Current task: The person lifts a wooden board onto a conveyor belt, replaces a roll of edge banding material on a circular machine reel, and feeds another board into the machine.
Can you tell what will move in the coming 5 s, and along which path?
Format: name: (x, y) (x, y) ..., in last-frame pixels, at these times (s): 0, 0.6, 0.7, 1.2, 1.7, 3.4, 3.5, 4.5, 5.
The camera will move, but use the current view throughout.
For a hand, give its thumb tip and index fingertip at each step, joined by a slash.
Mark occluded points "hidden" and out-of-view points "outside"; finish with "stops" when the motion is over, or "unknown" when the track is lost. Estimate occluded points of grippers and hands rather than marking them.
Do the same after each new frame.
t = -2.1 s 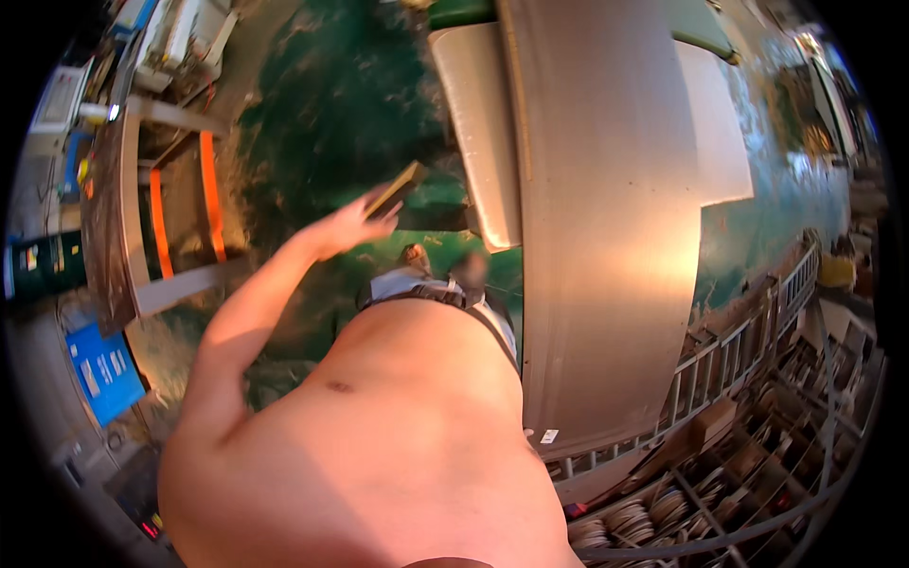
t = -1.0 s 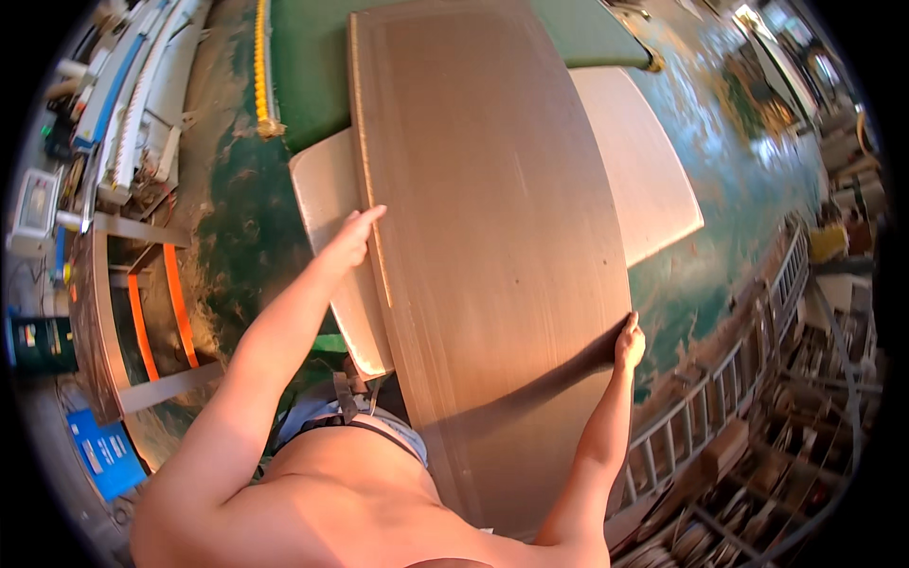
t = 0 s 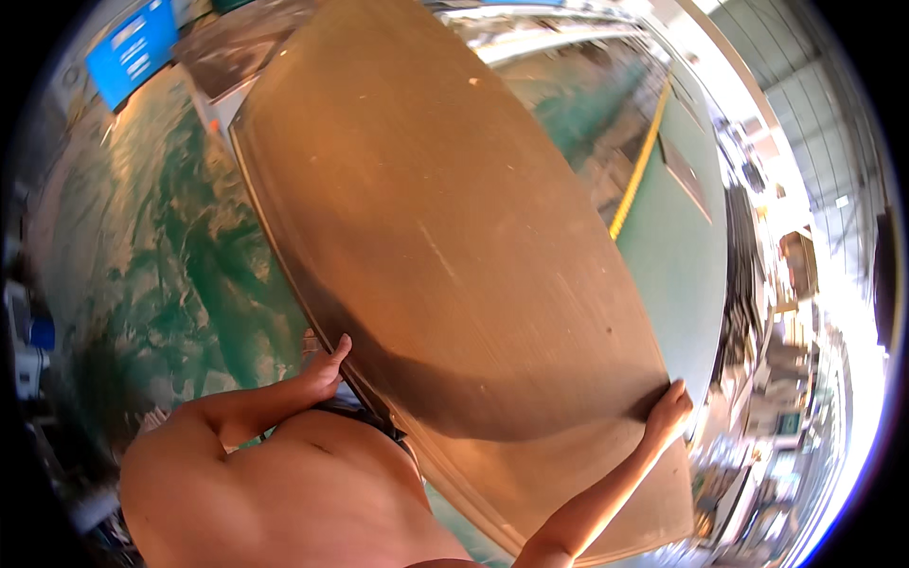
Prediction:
long brown wooden board: (476, 312) (310, 166) (308, 144) (332, 98) (365, 72) (378, 84) (378, 84) (379, 67) (394, 70)
left hand: (344, 337)/(355, 337) (244, 297)/(265, 297) (243, 285)/(260, 281) (241, 245)/(252, 239) (268, 214)/(278, 220) (266, 221)/(272, 240) (266, 221)/(271, 240) (227, 146)/(231, 159) (316, 102)/(303, 109)
right hand: (684, 380)/(671, 392) (391, 70)/(391, 71) (365, 55)/(371, 58) (311, 49)/(319, 59) (364, 30)/(366, 30) (549, 92)/(551, 103) (549, 92)/(551, 103) (555, 106)/(551, 119) (522, 101)/(521, 103)

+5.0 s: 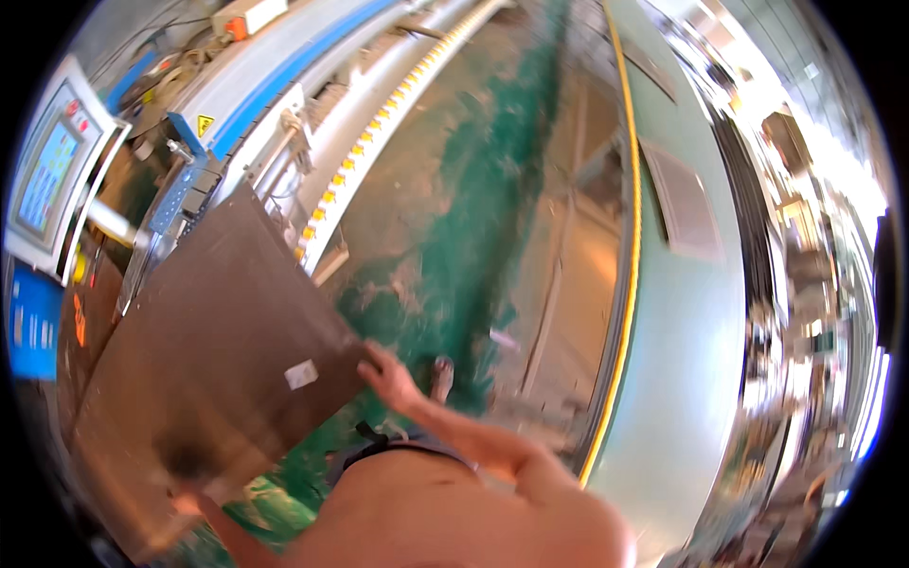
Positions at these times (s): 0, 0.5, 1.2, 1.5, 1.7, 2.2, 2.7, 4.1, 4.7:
long brown wooden board: (199, 376) (166, 379) (164, 414) stops
small brown panel with white label: (619, 487) (619, 487) (619, 487) (619, 487) (619, 487) (619, 487) (619, 487) outside outside
left hand: (183, 475)/(182, 482) (262, 302)/(243, 305) (407, 75)/(400, 78) (464, 72)/(459, 80) (474, 114)/(474, 122) (535, 241)/(538, 253) (514, 296)/(509, 306) outside outside
right hand: (364, 365)/(367, 347) (450, 228)/(452, 231) (503, 137)/(509, 145) (520, 115)/(521, 121) (525, 118)/(527, 123) (443, 134)/(439, 136) (387, 250)/(386, 253) outside outside

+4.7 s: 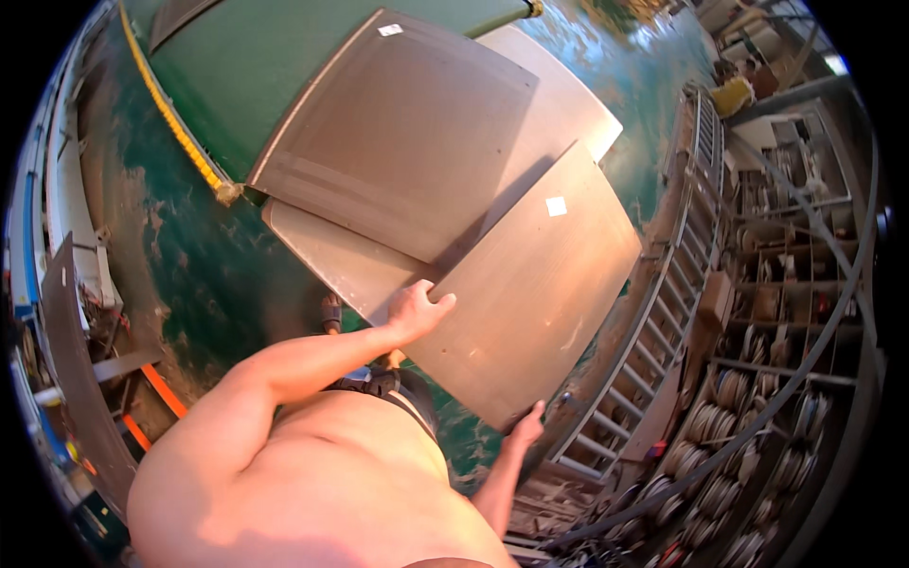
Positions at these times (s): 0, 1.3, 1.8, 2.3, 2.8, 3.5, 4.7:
small brown panel with white label: (525, 291) (471, 200) (478, 232) (500, 270) (509, 305) (489, 328) (550, 391)
small brown panel with raw edge: (398, 139) (427, 204) (416, 200) (402, 236) (405, 220) (357, 253) (353, 351)
small brown wooden panel: (182, 17) (182, 17) (182, 17) (182, 17) (182, 17) (182, 17) (444, 135)
left hand: (451, 298)/(428, 286) (383, 230)/(356, 202) (388, 276)/(356, 244) (371, 327)/(331, 310) (385, 332)/(343, 314) (392, 358)/(366, 350) (397, 413)/(383, 413)
right hand: (542, 400)/(525, 405) (564, 293)/(574, 301) (558, 326)/(547, 342) (573, 317)/(558, 327) (605, 298)/(591, 300) (599, 235)/(588, 242) (552, 242)/(554, 253)

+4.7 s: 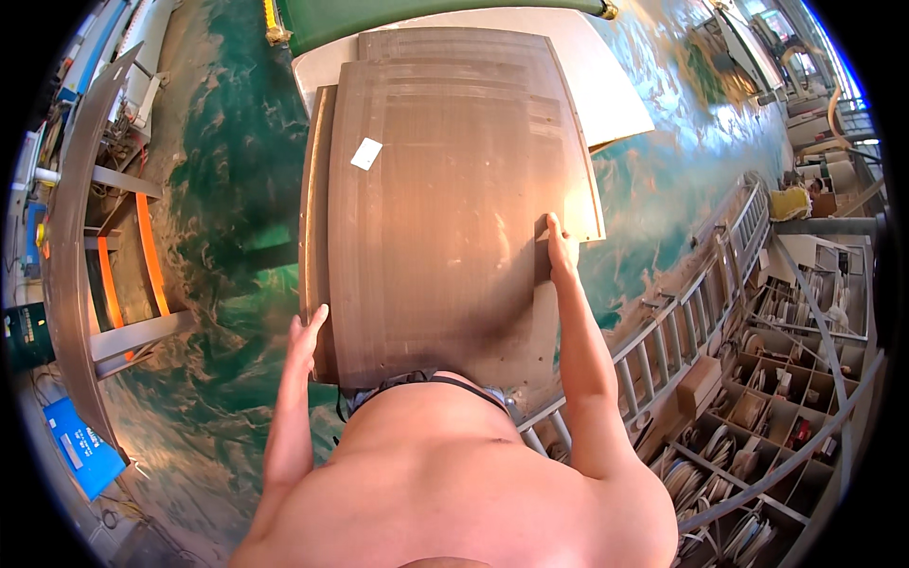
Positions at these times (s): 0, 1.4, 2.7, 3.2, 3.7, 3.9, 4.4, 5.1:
small brown panel with white label: (447, 234) (497, 87) (380, 100) (308, 180) (308, 180) hidden hidden hidden
small brown panel with raw edge: (318, 234) (346, 193) (422, 67) hidden hidden hidden hidden hidden
small brown wooden panel: (490, 85) (371, 186) (428, 52) hidden hidden hidden hidden hidden
left hand: (325, 309)/(316, 312) (355, 299)/(357, 311) (262, 393)/(264, 396) (249, 368)/(254, 362) (200, 467)/(202, 465) (202, 488)/(208, 486) (261, 519)/(262, 519) (152, 480)/(154, 484)
right hand: (553, 217)/(552, 235) (577, 203)/(568, 221) (529, 227)/(516, 239) (443, 248)/(444, 253) (155, 289)/(155, 279) (107, 320)/(109, 312) (105, 397)/(98, 376) (75, 373)/(73, 358)

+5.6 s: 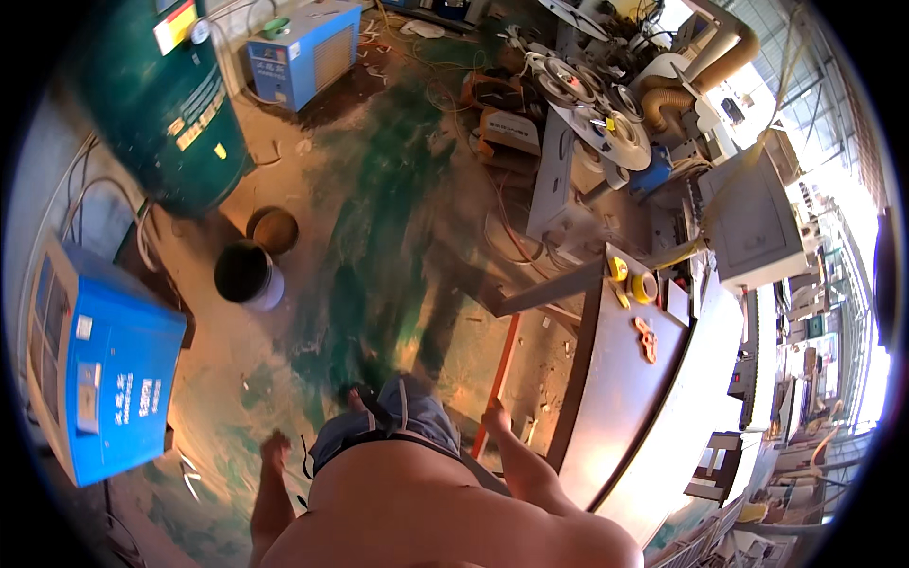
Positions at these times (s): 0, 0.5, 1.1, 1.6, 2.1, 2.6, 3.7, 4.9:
full roll of brown edge banding: hidden (505, 100) (505, 100) (505, 100) (504, 116) (515, 86) outside outside
left hand: (285, 432)/(286, 440) (293, 293)/(292, 303) (347, 99)/(343, 106) (361, 60)/(357, 64) (361, 40)/(357, 43) (378, 44)/(373, 47) outside (570, 16)/(568, 23)
right hand: (486, 415)/(492, 413) (468, 309)/(476, 313) (486, 185)/(489, 194) (484, 111)/(486, 116) (498, 112)/(504, 123) (523, 88)/(515, 91) outside outside

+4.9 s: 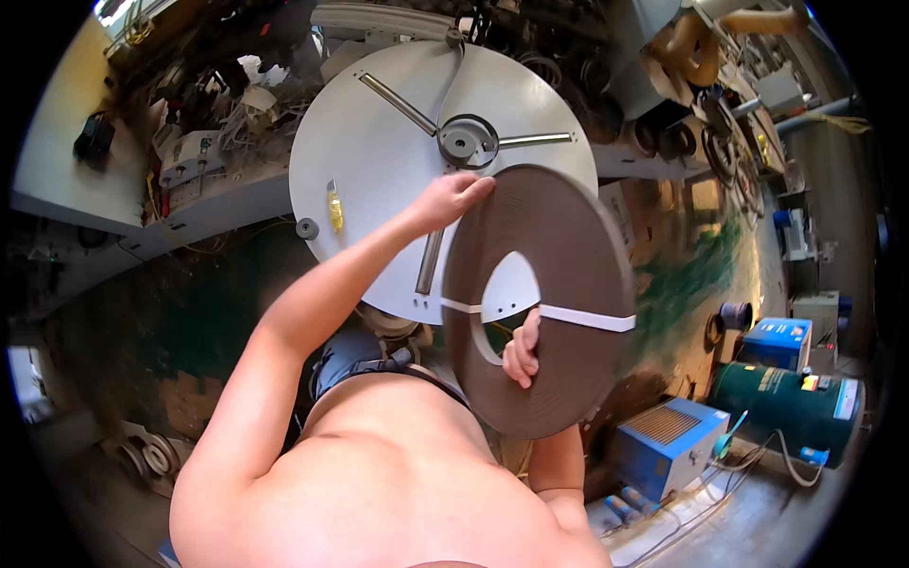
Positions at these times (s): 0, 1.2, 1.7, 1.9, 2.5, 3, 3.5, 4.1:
full roll of brown edge banding: (537, 301) (454, 155) (469, 169) stops
leftover coil of edge banding strip: (457, 88) (446, 87) (482, 117) (508, 122) (729, 209) (650, 48) (632, 10) (591, 67)
left hand: (492, 186)/(486, 188) (426, 118)/(434, 111) (281, 35)/(274, 38) (284, 41)/(275, 42) (275, 40)/(268, 40) (270, 39)/(263, 40) (261, 44)/(253, 47) (258, 45)/(250, 46)
right hand: (572, 322)/(539, 344) (431, 108)/(442, 96) (452, 112)/(482, 128) (481, 119)/(498, 130) (725, 188)/(704, 203) (638, 51)/(644, 53) (625, 0)/(632, 3) (582, 68)/(598, 70)

